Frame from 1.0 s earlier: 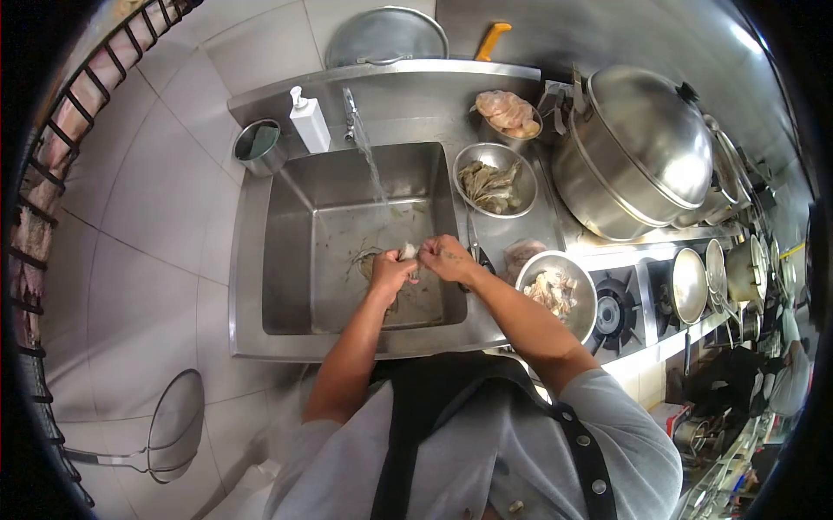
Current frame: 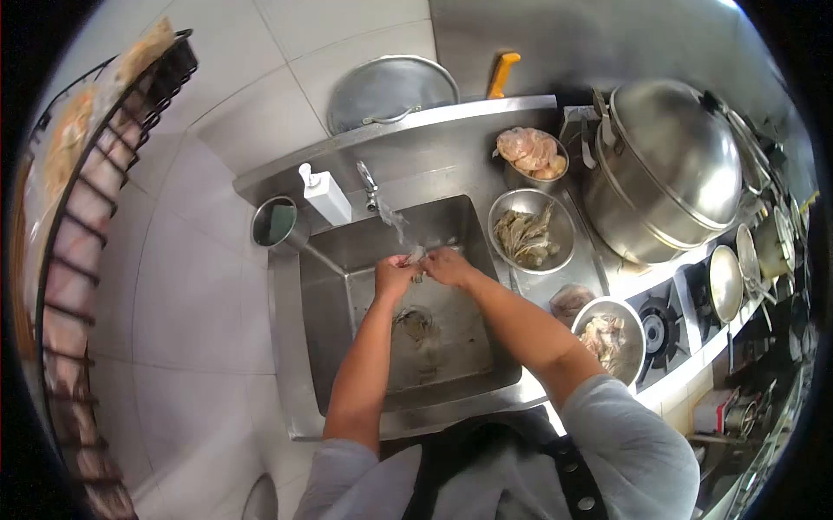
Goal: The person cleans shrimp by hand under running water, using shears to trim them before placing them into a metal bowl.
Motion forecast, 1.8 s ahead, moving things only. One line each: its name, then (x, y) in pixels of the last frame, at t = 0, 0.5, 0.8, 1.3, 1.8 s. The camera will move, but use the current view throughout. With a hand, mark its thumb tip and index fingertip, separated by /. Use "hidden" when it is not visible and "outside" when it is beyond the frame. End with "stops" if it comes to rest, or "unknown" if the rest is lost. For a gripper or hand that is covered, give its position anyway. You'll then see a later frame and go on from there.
pale raw shrimp: (415, 259) (401, 229) (397, 228) (408, 229) (412, 222)
left hand: (420, 262)/(414, 257) (406, 232)/(403, 229) (399, 222)/(400, 221) (404, 237)/(400, 232) (410, 231)/(405, 229)
right hand: (422, 261)/(430, 260) (406, 226)/(415, 229) (398, 220)/(407, 223) (417, 220)/(427, 226) (416, 218)/(423, 221)

